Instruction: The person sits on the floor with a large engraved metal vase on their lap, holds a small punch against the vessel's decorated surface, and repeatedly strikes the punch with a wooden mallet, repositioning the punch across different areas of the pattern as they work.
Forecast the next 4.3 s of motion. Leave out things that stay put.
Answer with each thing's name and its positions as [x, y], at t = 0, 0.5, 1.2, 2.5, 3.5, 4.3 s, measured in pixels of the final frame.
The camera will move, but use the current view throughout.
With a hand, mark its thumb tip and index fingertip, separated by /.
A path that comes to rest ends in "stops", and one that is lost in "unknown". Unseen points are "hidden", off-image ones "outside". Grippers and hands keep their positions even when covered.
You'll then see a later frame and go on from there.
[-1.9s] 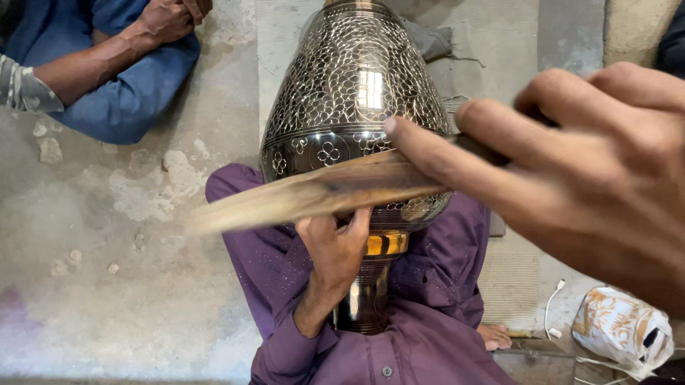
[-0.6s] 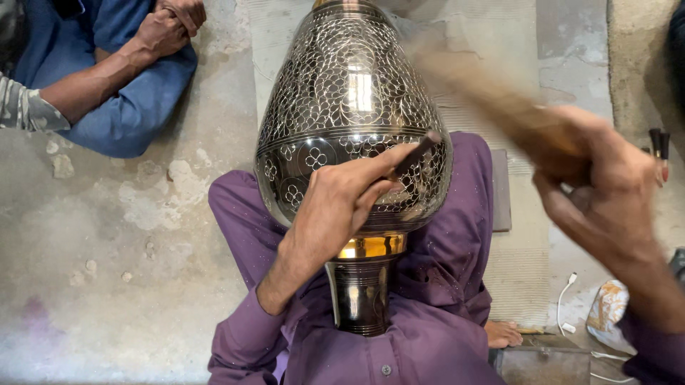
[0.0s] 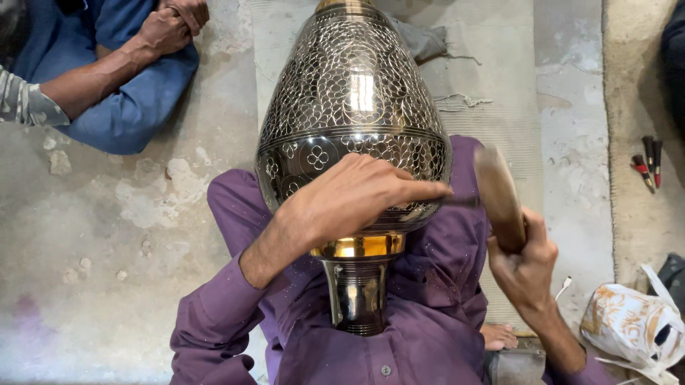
wooden stick mallet: [500, 200] [488, 150] [475, 66] [422, 115] [423, 155] [521, 95]
small dark metal punch: [449, 201] [375, 144] [379, 146] [365, 161] hidden [398, 158]
left hand: [395, 190]/[448, 176] [380, 174]/[371, 126] [377, 175]/[375, 129] [376, 183]/[359, 145] [357, 181]/[334, 168] [380, 182]/[393, 139]
right hand: [494, 232]/[513, 209] [510, 203]/[523, 151] [554, 129]/[526, 48] [524, 126]/[473, 64] [555, 153]/[489, 106] [544, 165]/[561, 100]

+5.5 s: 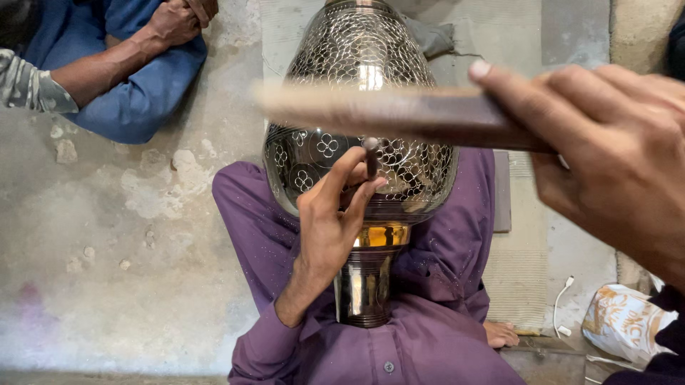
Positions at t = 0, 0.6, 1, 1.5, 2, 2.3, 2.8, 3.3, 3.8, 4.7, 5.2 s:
wooden stick mallet: [423, 114] [425, 140] [424, 112] [421, 129] [461, 117] [577, 136] [532, 255] [469, 198] [548, 253] [537, 117] [467, 119]
small dark metal punch: [371, 159] [367, 174] [366, 159] [368, 167] [386, 156] [410, 167] [435, 209] [442, 194] [440, 203] [394, 151] [399, 155]
left hand: [379, 181]/[365, 147] [375, 186]/[358, 152] [374, 181]/[359, 145] [378, 182]/[364, 149] [380, 181]/[380, 142] [391, 188]/[409, 147] [399, 199]/[444, 191] [405, 198]/[444, 183] [411, 189]/[450, 187] [391, 179]/[387, 136] [392, 183]/[395, 139]
right hand: [531, 137]/[489, 77] [543, 152]/[489, 83] [539, 140]/[494, 78] [534, 139]/[500, 81] [547, 153]/[553, 103] [533, 193]/[550, 155] [486, 230]/[510, 224] [455, 252]/[479, 215] [474, 249]/[492, 245] [545, 190]/[581, 149] [539, 167]/[541, 103]

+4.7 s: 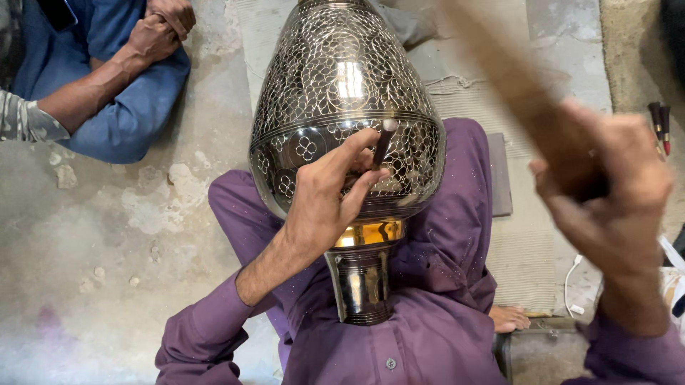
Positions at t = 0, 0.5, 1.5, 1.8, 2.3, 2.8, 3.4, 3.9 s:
wooden stick mallet: [524, 96] [450, 106] [534, 204] [567, 258] [480, 242] [529, 236] [606, 127] [584, 108]
small dark metal punch: [382, 145] [387, 149] [435, 187] [439, 209] [438, 221] [398, 160] [418, 172] [406, 166]
left hand: [382, 174]/[373, 131] [384, 177]/[381, 133] [398, 189]/[435, 175] [400, 195]/[440, 189] [399, 205]/[439, 200] [379, 185]/[401, 141] [384, 188]/[422, 156] [382, 186]/[402, 148]
right hand: [539, 170]/[572, 125] [529, 148]/[523, 83] [504, 222]/[527, 204] [478, 230]/[500, 230] [472, 225]/[492, 225] [452, 218]/[468, 213] [521, 204]/[554, 187] [523, 198]/[554, 149]

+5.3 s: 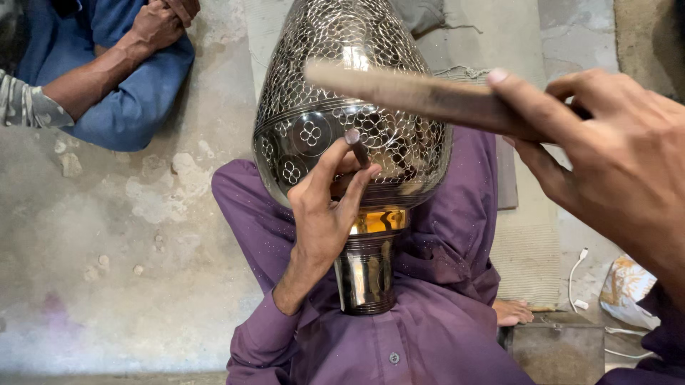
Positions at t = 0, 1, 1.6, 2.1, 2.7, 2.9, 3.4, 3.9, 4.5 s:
wooden stick mallet: [439, 99] [402, 89] [505, 90] [550, 174] [572, 267] [503, 182] [514, 84] [424, 123] [540, 143]
small dark metal punch: [359, 151] [362, 151] [384, 159] [421, 164] [445, 209] [435, 174] [371, 145] [377, 153] [423, 156]
left hand: [367, 169]/[351, 133] [370, 171]/[354, 144] [380, 177]/[377, 149] [393, 180]/[425, 144] [403, 193]/[446, 187] [398, 182]/[438, 161] [371, 166]/[362, 129] [377, 170]/[371, 132] [397, 177]/[425, 141]
right hand: [513, 141]/[498, 81] [540, 116]/[487, 60] [540, 153]/[556, 97] [523, 182]/[536, 174] [486, 211]/[491, 207] [480, 206]/[499, 193] [515, 169]/[560, 112] [546, 149]/[522, 76] [551, 175]/[571, 134]

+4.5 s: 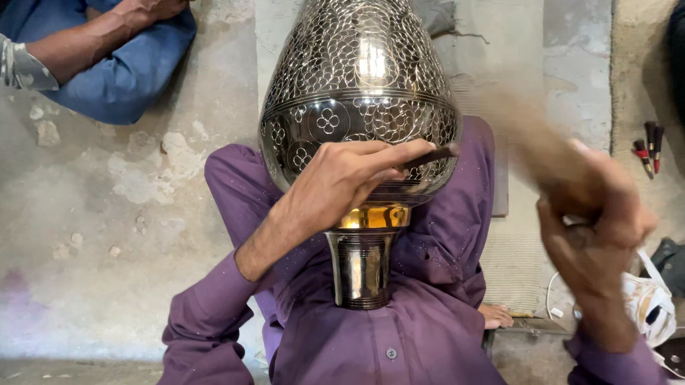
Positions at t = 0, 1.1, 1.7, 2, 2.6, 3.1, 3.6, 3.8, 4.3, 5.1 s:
wooden stick mallet: [541, 155] [527, 144] [531, 143] [520, 120] [624, 76] [582, 69] [498, 143] [504, 146] [514, 195] [505, 165]
small dark metal punch: [428, 157] [415, 134] [434, 145] [435, 143] [422, 142] [390, 149] [412, 158] [429, 157] [444, 185] [438, 159]
left hand: [400, 176]/[432, 143] [395, 162]/[418, 120] [400, 165]/[434, 128] [405, 162]/[432, 122] [397, 167]/[413, 122] [388, 169]/[384, 133] [395, 171]/[415, 135] [401, 171]/[432, 139] [400, 181]/[452, 166] [405, 174]/[440, 140]
right hand: [547, 187]/[573, 149] [502, 205]/[534, 173] [570, 176]/[599, 137] [562, 158]/[584, 106] [579, 148]/[563, 94] [574, 147]/[571, 87] [571, 168]/[592, 123] [560, 177]/[568, 153] [527, 214]/[544, 207] [506, 211]/[533, 172]

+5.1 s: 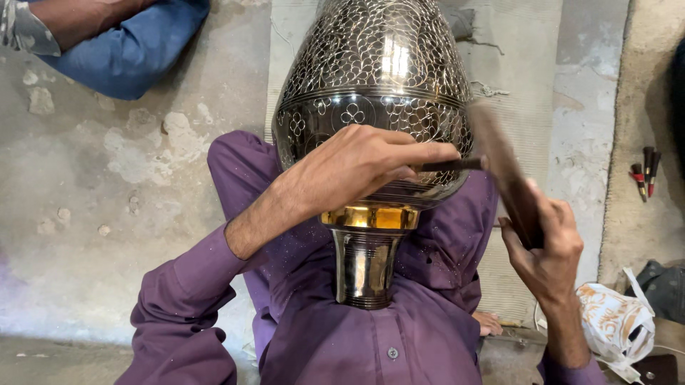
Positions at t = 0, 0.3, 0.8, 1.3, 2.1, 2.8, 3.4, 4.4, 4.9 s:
wooden stick mallet: [508, 176] [548, 171] [569, 166] [575, 126] [645, 180] [556, 208] [514, 177] [615, 198] [523, 200]
small dark metal punch: [449, 165] [455, 171] [445, 164] [432, 153] [436, 162] [445, 185] [435, 163] [441, 174] [439, 177]
left hand: [414, 177]/[453, 147] [418, 180]/[458, 154] [411, 177]/[447, 147] [403, 171]/[429, 137] [406, 177]/[437, 144] [399, 183]/[452, 165] [407, 179]/[438, 147] [406, 180]/[445, 156] [400, 183]/[441, 160]
right hand: [505, 221]/[536, 186] [530, 219]/[565, 189] [572, 198]/[596, 172] [602, 176]/[631, 126] [575, 205]/[599, 181] [550, 216]/[564, 203] [546, 216]/[555, 179] [564, 215]/[590, 197] [555, 222]/[580, 202]

